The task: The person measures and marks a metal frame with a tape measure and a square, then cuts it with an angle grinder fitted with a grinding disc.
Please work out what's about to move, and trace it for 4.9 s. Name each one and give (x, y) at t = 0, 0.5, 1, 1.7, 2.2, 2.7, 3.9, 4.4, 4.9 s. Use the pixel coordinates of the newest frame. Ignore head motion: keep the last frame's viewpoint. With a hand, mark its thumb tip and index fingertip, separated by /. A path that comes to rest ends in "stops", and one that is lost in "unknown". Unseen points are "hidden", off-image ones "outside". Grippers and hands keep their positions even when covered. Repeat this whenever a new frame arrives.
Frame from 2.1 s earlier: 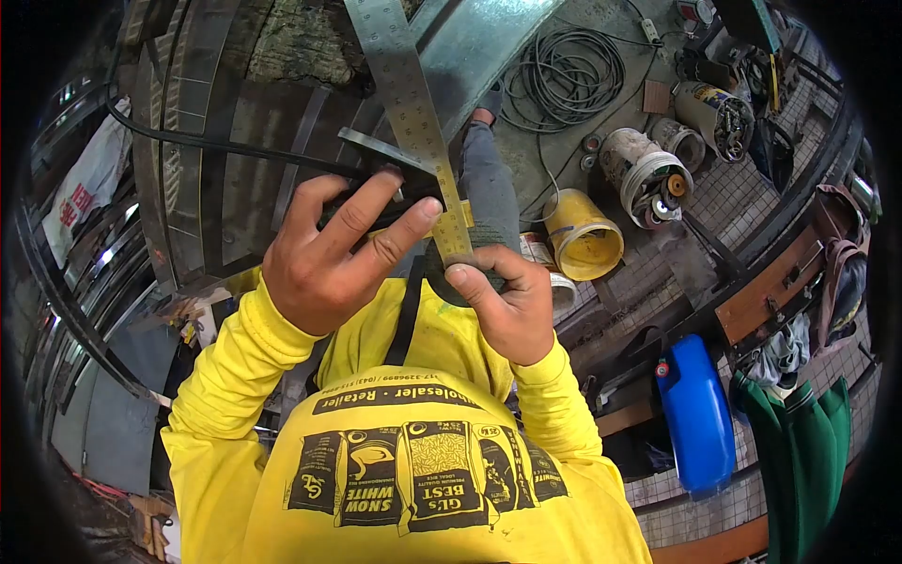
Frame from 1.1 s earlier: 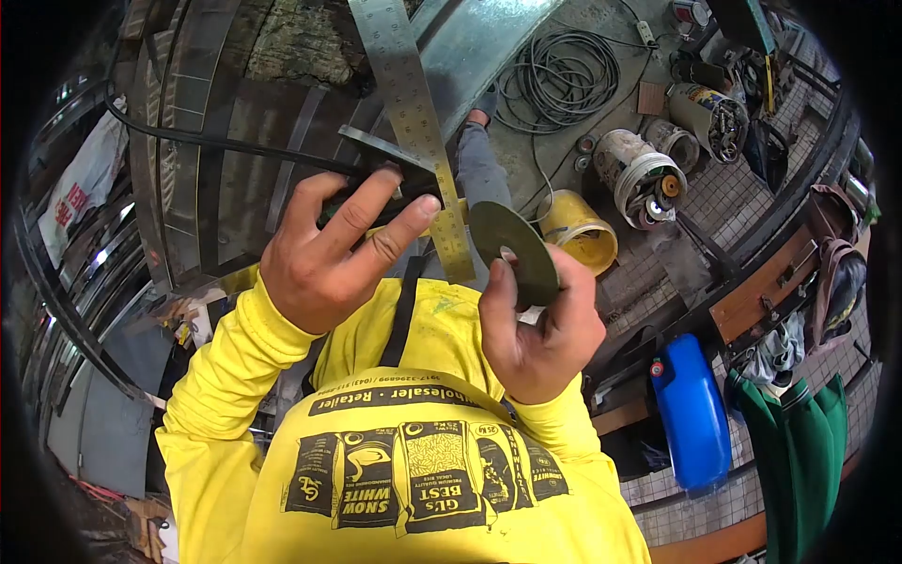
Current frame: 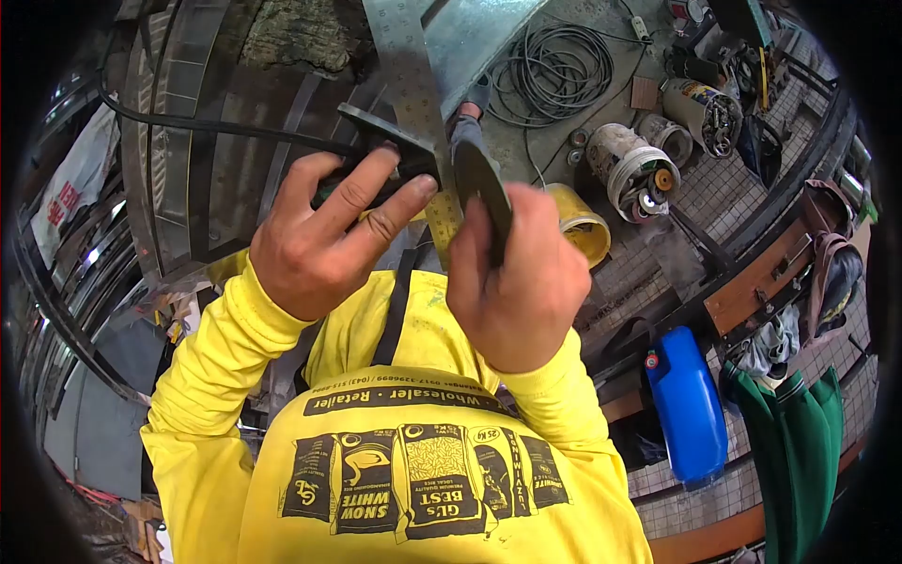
thin dark green cutting disc: (482, 197) (484, 188) (489, 238) (488, 227) (495, 242) (501, 254) (445, 259) (550, 237) (560, 238)
shiny flat metal strip: (228, 266) (227, 270) (228, 271) (232, 286) (232, 281) (227, 274) (238, 257) stops
right hand: (469, 221)/(485, 197) (467, 213)/(484, 184) (474, 240)/(490, 224) (471, 247)/(492, 243) (513, 263)/(462, 173) (471, 278)/(477, 250) (443, 247)/(439, 252) (539, 236)/(579, 187) (540, 243)/(558, 230)

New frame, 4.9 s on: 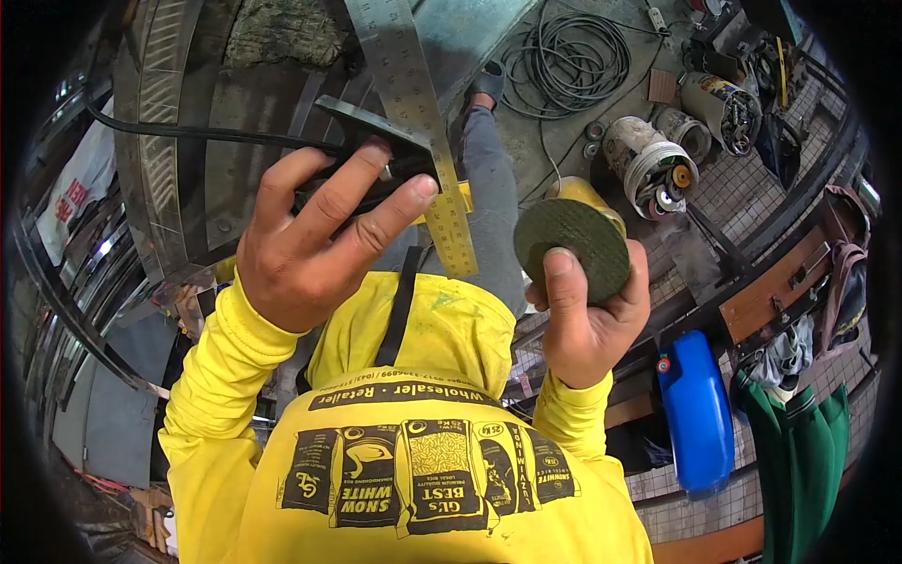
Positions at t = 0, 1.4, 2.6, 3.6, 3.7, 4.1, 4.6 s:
thin dark green cutting disc: (571, 251) (510, 244) (502, 243) (495, 239) (489, 199) stops
right hand: (548, 257)/(568, 242) (489, 252)/(504, 237) (482, 251)/(497, 232) (475, 236)/(479, 208) (465, 209)/(472, 173) (469, 209)/(474, 176) (465, 213)/(475, 181)

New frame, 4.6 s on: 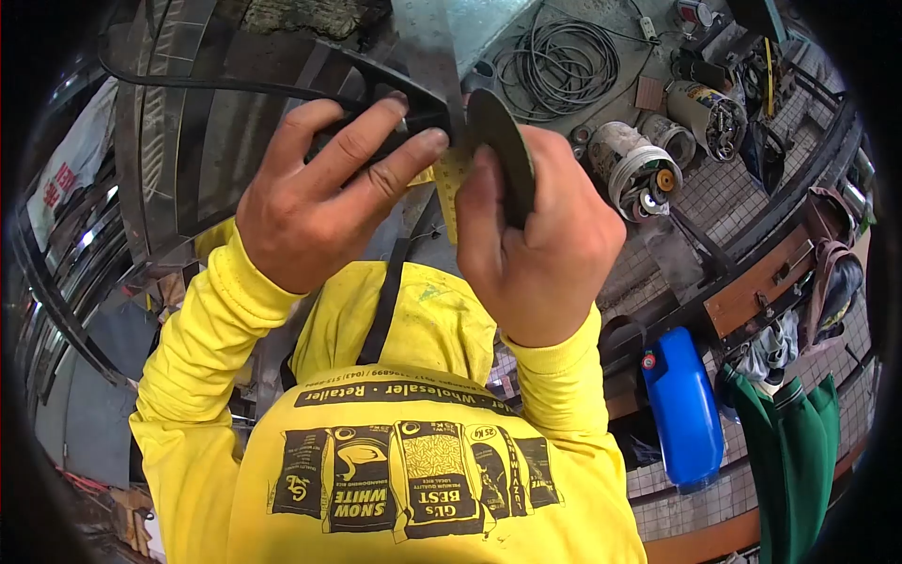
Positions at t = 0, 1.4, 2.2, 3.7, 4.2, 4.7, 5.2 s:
steel combination square: (433, 70) (452, 90) (411, 89) (405, 67) (421, 80) (411, 80) (411, 79)
thin dark green cutting disc: (502, 155) (529, 276) hidden (420, 234) (428, 234) stops
shiny flat metal strip: (216, 240) (225, 248) (384, 186) (208, 230) (217, 212) stops
left hand: (371, 183)/(432, 138) (396, 194)/(456, 151) (367, 193)/(416, 146) (362, 194)/(397, 141) (363, 187)/(419, 146) (353, 182)/(421, 148) (356, 182)/(423, 149)
right hand: (477, 169)/(491, 134) (518, 279)/(529, 252) (530, 291)/(476, 212) (431, 219)/(427, 227) (434, 229)/(432, 233) stops

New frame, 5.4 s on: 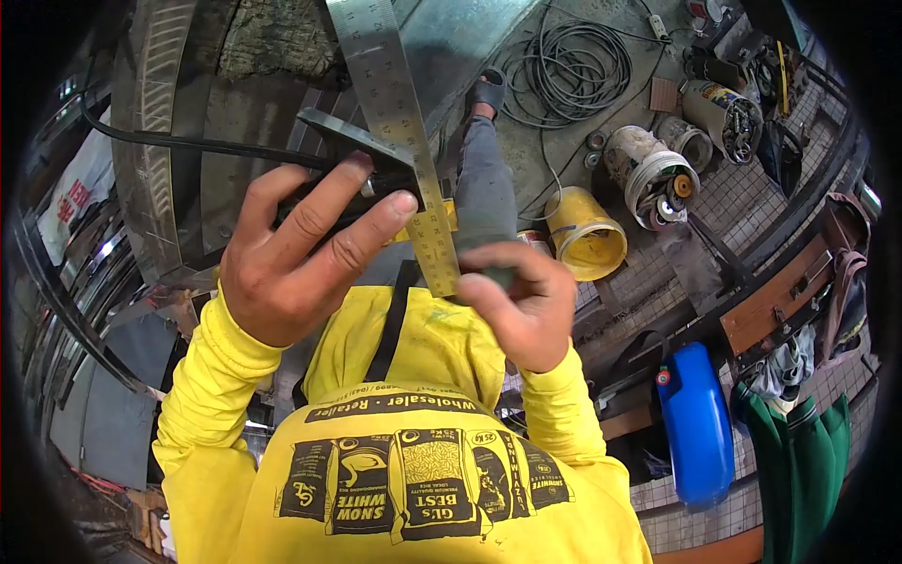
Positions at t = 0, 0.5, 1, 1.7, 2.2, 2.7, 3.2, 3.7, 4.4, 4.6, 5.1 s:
steel combination square: (392, 120) (391, 115) (394, 116) (393, 124) (387, 132) (390, 142) (395, 149) (386, 163) (361, 168) (361, 168) (367, 176)
thin dark green cutting disc: (479, 268) (525, 276) (490, 266) (477, 258) (478, 229) (472, 223) (484, 267) (471, 209) (465, 278) (464, 293) (461, 326)
shiny flat metal strip: (206, 279) (200, 267) (199, 265) (194, 293) (173, 319) (176, 373) (186, 399) (221, 531) (179, 487) (183, 416) hidden
left hand: (344, 233)/(403, 203) (341, 232)/(403, 203) (343, 234)/(402, 201) (343, 235)/(402, 198) (353, 237)/(400, 201) (362, 242)/(406, 200) (355, 236)/(407, 199) (352, 235)/(410, 194) (358, 242)/(387, 199) stops
right hand: (465, 276)/(468, 262) (502, 287)/(524, 255) (470, 276)/(482, 232) (455, 263)/(468, 237) (446, 239)/(460, 216) (451, 240)/(463, 226) (454, 262)/(470, 249) (446, 231)/(465, 229) (523, 266)/(481, 194) (515, 282)/(449, 208) (460, 285)/(441, 294)

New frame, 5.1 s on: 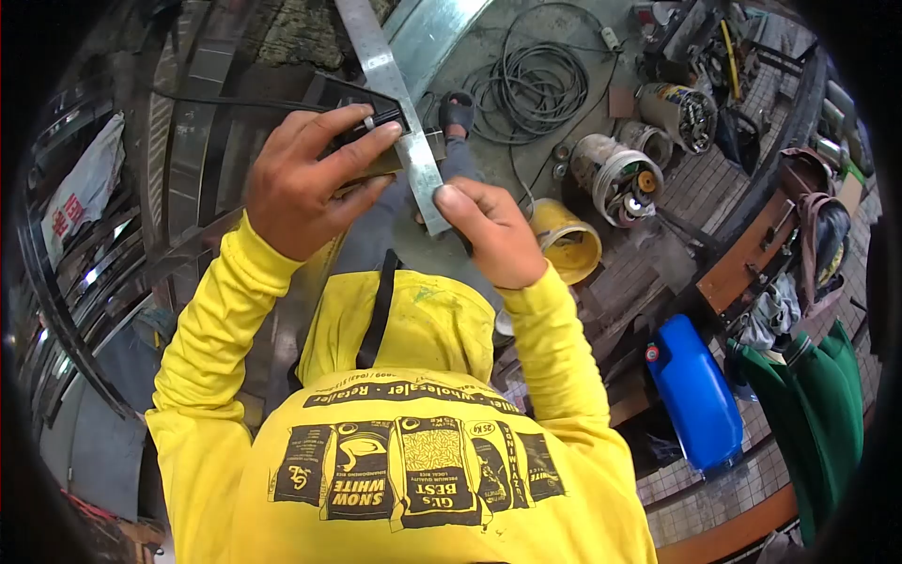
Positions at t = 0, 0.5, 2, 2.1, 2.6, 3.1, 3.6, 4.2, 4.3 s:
steel combination square: (389, 87) (677, 155) hidden hidden hidden hidden hidden hidden hidden
thin dark green cutting disc: (448, 240) (573, 289) hidden hidden hidden hidden hidden hidden hidden
teal angle grinder: hidden hidden hidden hidden hidden hidden (670, 299) (568, 337) (558, 337)
shiny flat metal strip: (228, 226) (227, 391) hidden hidden hidden hidden hidden (191, 381) (185, 379)
left hand: (369, 178)/(397, 126) (319, 187)/(277, 176) unknown
right hand: (445, 197)/(430, 220) (629, 264)/(596, 268) unknown

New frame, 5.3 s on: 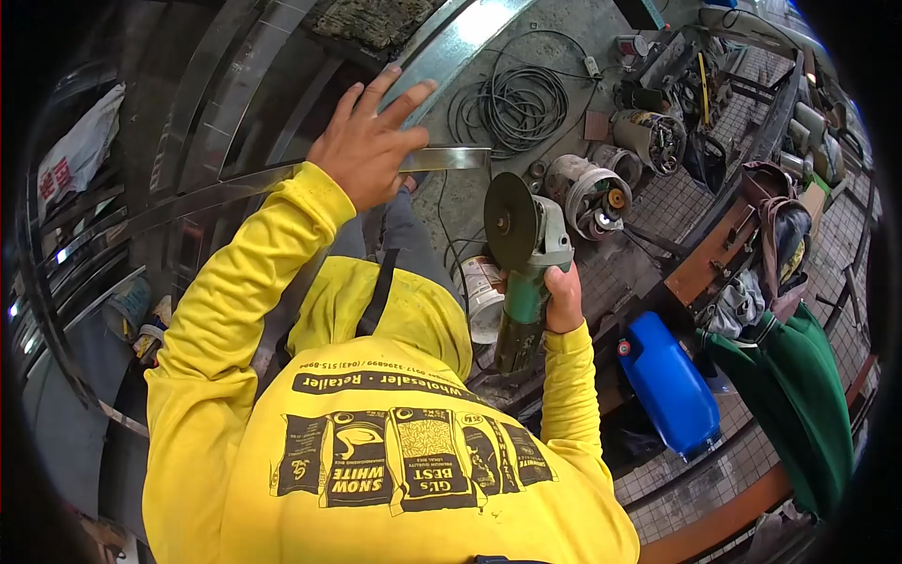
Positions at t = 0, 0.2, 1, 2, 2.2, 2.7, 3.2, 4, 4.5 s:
teal angle grinder: (527, 275) (526, 269) (524, 258) (528, 256) (529, 255) (531, 251) stops
shiny flat metal strip: (268, 179) (273, 171) (272, 162) (266, 162) (264, 160) (256, 163) (250, 165) (237, 163) (236, 165)
left hand: (404, 166)/(410, 141) (396, 153)/(409, 141) stops
right hand: (556, 272)/(533, 224) (553, 264)/(530, 220) (547, 258)/(531, 214) (546, 254)/(538, 211) (547, 255)/(539, 214) (550, 250)/(547, 205) (551, 249)/(548, 208) (556, 242)/(544, 204) (557, 241)/(547, 203)

